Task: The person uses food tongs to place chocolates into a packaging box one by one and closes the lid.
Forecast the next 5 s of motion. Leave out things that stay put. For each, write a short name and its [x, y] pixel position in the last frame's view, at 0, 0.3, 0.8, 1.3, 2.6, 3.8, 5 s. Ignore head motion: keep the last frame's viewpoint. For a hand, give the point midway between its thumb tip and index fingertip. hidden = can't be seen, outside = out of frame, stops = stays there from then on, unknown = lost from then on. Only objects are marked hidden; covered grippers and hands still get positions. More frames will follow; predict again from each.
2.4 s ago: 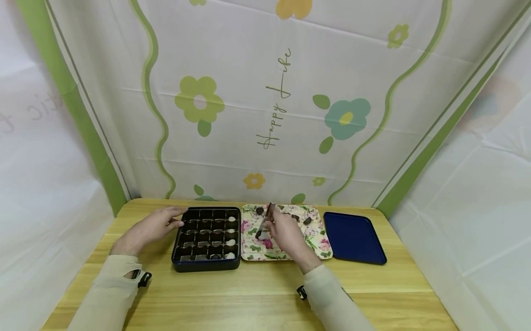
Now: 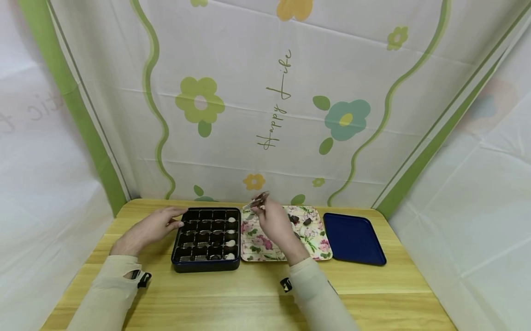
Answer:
metal food tongs: [257, 201] [269, 199] [265, 202] [270, 203] [272, 211] [271, 211] [224, 210]
dark chocolate: [259, 211] [259, 211] [259, 211] [258, 219] [265, 228] [263, 227] [218, 227]
right hand: [251, 205] [263, 202] [262, 208] [267, 207] [270, 218] [269, 217] [223, 215]

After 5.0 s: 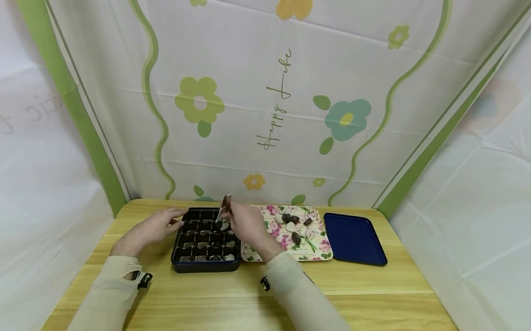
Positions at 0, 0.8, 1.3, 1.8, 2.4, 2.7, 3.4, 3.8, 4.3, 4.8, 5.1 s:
metal food tongs: [224, 211] [240, 205] [276, 198] [294, 201] [295, 201] [284, 208] [280, 210] [283, 213] [276, 214] [271, 219] [270, 219]
dark chocolate: [285, 218] [285, 218] [285, 218] [285, 218] [280, 220] [271, 236] [268, 233] [266, 236] [266, 238] [266, 237] [263, 235]
right hand: [223, 216] [236, 210] [272, 202] [290, 204] [294, 206] [282, 211] [276, 214] [279, 215] [271, 217] [267, 226] [268, 227]

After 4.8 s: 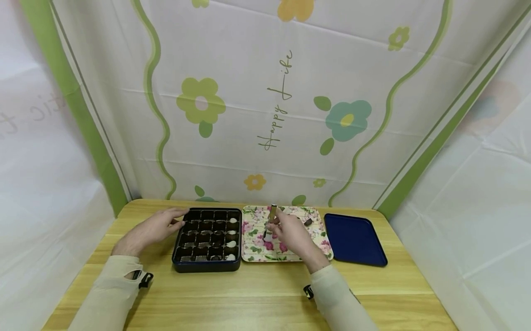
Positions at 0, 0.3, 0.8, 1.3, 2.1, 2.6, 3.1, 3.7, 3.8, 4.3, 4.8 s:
metal food tongs: [271, 220] [271, 219] [263, 206] [242, 198] [228, 198] [236, 195] [265, 194] [284, 201] [284, 202] [284, 209] [289, 206]
dark chocolate: [266, 237] [264, 235] [254, 222] [233, 215] [220, 219] stops
right hand: [267, 226] [268, 227] [259, 213] [238, 203] [223, 202] [231, 197] [258, 196] [279, 206] [279, 208] [281, 213] [286, 210]

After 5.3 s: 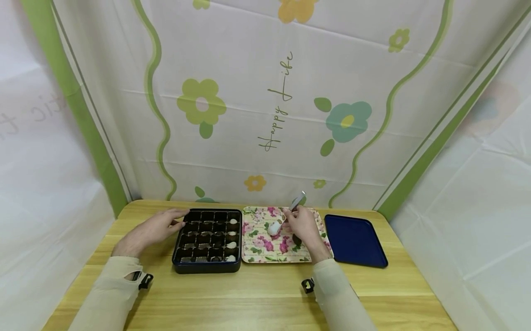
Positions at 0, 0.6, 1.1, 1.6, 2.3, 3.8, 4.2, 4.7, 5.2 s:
metal food tongs: [290, 211] [286, 212] [290, 212] [276, 219] [272, 215] [204, 240] [213, 233] [254, 211] [292, 200]
white chocolate: [273, 230] [271, 232] [272, 232] [269, 236] [262, 231] [201, 256] stops
right hand: [286, 213] [282, 217] [286, 215] [272, 224] [269, 221] [202, 249] [213, 242] [249, 219] [286, 206]

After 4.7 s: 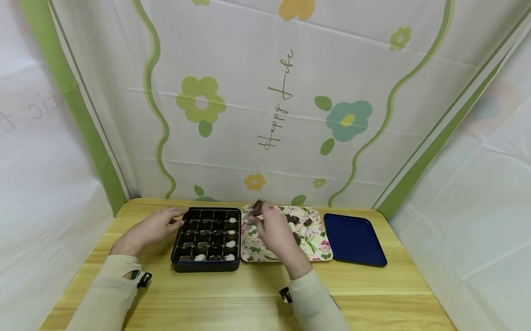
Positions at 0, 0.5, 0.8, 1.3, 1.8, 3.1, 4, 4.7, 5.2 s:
metal food tongs: [253, 210] [292, 199] [301, 204] [299, 210] [284, 213] [280, 214] [257, 203] [214, 215] [205, 223]
white chocolate: [291, 226] [291, 226] [291, 226] [290, 228] [279, 225] [277, 228] [251, 221] [211, 232] [202, 240]
right hand: [248, 218] [285, 206] [298, 210] [295, 215] [280, 218] [278, 219] [252, 208] [211, 222] [203, 229]

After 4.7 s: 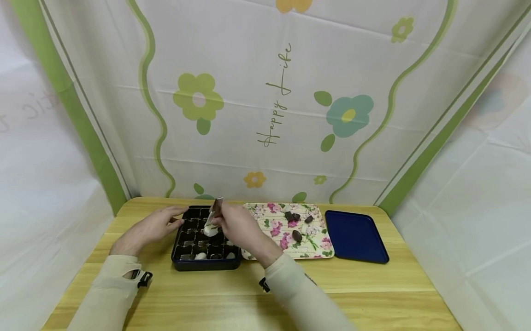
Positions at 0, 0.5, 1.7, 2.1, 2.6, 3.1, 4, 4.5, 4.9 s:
metal food tongs: [213, 214] [204, 222] [267, 202] [290, 192] [300, 192] [294, 191] [274, 208] [277, 202] [279, 199]
white chocolate: [211, 231] [202, 239] [203, 243] stops
brown chocolate: [288, 215] [288, 215] [288, 215] [288, 215] [288, 215] [285, 217] [277, 216] stops
right hand: [211, 221] [202, 228] [261, 207] [286, 195] [300, 189] [290, 192] [272, 213] [273, 208] [275, 206]

